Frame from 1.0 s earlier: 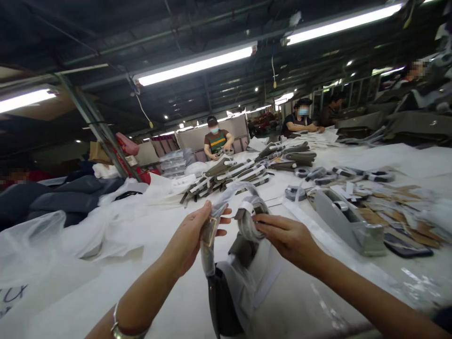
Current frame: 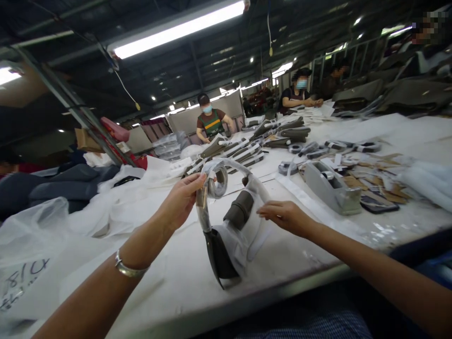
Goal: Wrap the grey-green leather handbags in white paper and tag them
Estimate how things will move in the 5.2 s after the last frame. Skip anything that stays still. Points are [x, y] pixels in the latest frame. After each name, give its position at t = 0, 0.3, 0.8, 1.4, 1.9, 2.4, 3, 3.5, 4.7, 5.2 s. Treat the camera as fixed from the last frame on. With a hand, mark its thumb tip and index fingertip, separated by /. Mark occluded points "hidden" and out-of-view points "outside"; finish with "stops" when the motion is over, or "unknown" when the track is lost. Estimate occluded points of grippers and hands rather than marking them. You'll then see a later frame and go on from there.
grey-green handbag wrapped in white paper: [233, 229] [230, 225] [228, 234] [235, 241] [231, 245] [228, 242] [228, 245] [229, 248] [232, 241] [232, 228]
coiled strap in plastic wrap: [218, 181] [223, 177] [219, 184] [237, 178] [234, 179] [233, 178] [237, 176] [241, 175] [240, 188] [225, 190]
small paper strip: [258, 243] [257, 248] [258, 197] [237, 189] [226, 185] [227, 184] [227, 184] [229, 182] [231, 189] [222, 187]
left hand: [210, 173]/[216, 176] [216, 169]/[220, 170] [215, 176]/[223, 181] [231, 183]/[239, 181] [234, 183]/[226, 165] [227, 184]/[224, 177] [227, 186]/[229, 174] [228, 188]/[237, 186] [236, 188]/[229, 179] [222, 186]/[216, 178]
right hand: [263, 216]/[255, 215] [266, 243]/[259, 240] [273, 210]/[271, 215] [234, 188]/[230, 191] [230, 179]/[229, 186] [243, 181]/[238, 181] [232, 183]/[229, 185] [235, 183]/[234, 191] [238, 191]/[234, 194] [346, 180]/[349, 188]

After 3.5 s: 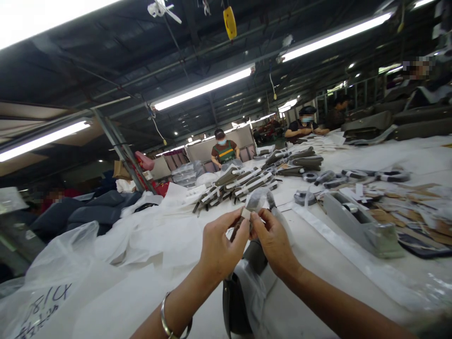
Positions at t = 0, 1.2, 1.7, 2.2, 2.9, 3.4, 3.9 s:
grey-green handbag wrapped in white paper: [249, 284] [252, 277] [251, 262] [251, 261] [250, 260] [248, 263] [243, 275]
coiled strap in plastic wrap: [257, 207] [256, 220] [242, 221] [241, 221] [239, 220] [242, 223] [250, 226]
left hand: [246, 220]/[254, 218] [253, 220]/[246, 211] [240, 217]/[233, 209] [241, 216]/[233, 209] [238, 216]/[231, 209] [242, 218]/[236, 208] [251, 228]/[243, 213]
right hand: [251, 214]/[251, 222] [255, 222]/[251, 226] [372, 215]/[378, 224] [375, 214]/[372, 217] [394, 237]/[400, 240] [342, 240]/[345, 240] [255, 224]/[261, 231]

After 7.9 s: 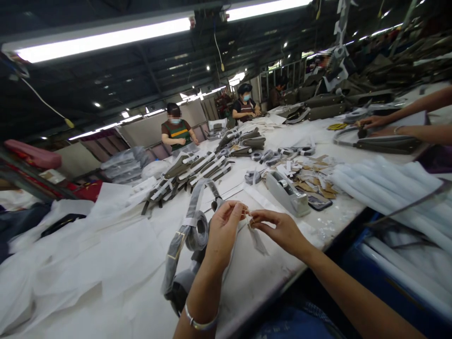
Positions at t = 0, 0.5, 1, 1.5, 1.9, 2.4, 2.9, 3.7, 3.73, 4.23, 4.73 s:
grey-green handbag wrapped in white paper: [196, 268] [196, 268] [196, 268] [197, 274] [193, 280] [201, 281] [201, 281] [201, 281] [201, 281] [201, 281] [206, 266]
brown hang tag with string and clear sleeve: [252, 226] [239, 213] [242, 245] [208, 261] [190, 270] [171, 329] [172, 309] [161, 283] [162, 285] [153, 290] [107, 329]
left hand: [241, 203]/[246, 209] [234, 201]/[236, 204] [231, 212]/[234, 216] [170, 249]/[173, 246] [180, 266]/[182, 264] [141, 270]/[150, 279] [142, 275]/[151, 277] [153, 287]/[152, 270] [155, 287]/[153, 271] [151, 298]/[165, 272] outside/[104, 312]
right hand: [254, 225]/[249, 215] [265, 224]/[254, 214] [245, 239]/[236, 219] [208, 255]/[208, 258] [186, 261]/[185, 261] [193, 299]/[186, 272] [193, 307]/[167, 323] [164, 282]/[157, 287] [164, 283]/[156, 289] [179, 272]/[167, 274] [187, 256]/[177, 254]

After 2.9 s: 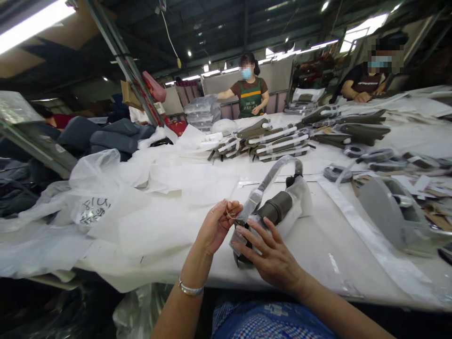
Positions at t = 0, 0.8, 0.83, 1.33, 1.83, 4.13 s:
grey-green handbag wrapped in white paper: [272, 219] [272, 219] [272, 219] [272, 219] [273, 227] [302, 133]
brown hang tag with string and clear sleeve: [242, 237] [245, 216] [245, 217] [234, 216] [214, 220] hidden
left hand: [226, 201]/[231, 206] [239, 214]/[237, 202] [240, 215]/[239, 204] [239, 221]/[254, 210] [206, 222]/[213, 209] [177, 213]/[167, 204]
right hand: [255, 248]/[236, 244] [249, 216]/[240, 216] [249, 217]/[240, 217] [251, 216]/[241, 212] [258, 209]/[250, 202] unknown

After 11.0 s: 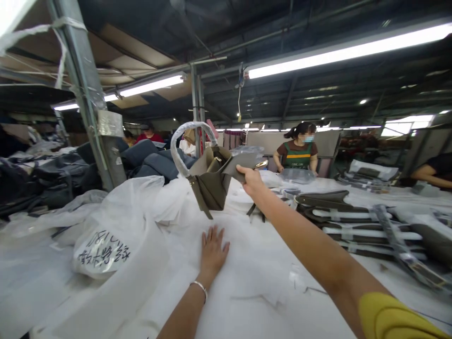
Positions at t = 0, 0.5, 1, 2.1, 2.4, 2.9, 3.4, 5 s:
grey-green leather handbag with gold clasp: [214, 179] [238, 206] stops
grey-green leather handbag with gold studs: hidden hidden outside [286, 270] [300, 275] [241, 129] [206, 241] [207, 247]
grey-green leather handbag with wrapped handle: hidden hidden [439, 214] outside outside outside outside [436, 320]
left hand: [225, 242]/[223, 229] [224, 244]/[221, 230] [226, 240]/[223, 229] [274, 265]/[274, 232] [300, 277]/[292, 269] [235, 149]/[212, 159] [213, 266]/[210, 250] [390, 314]/[408, 290]
right hand: [235, 167]/[239, 163] [234, 234]/[234, 229] outside outside outside outside outside unknown

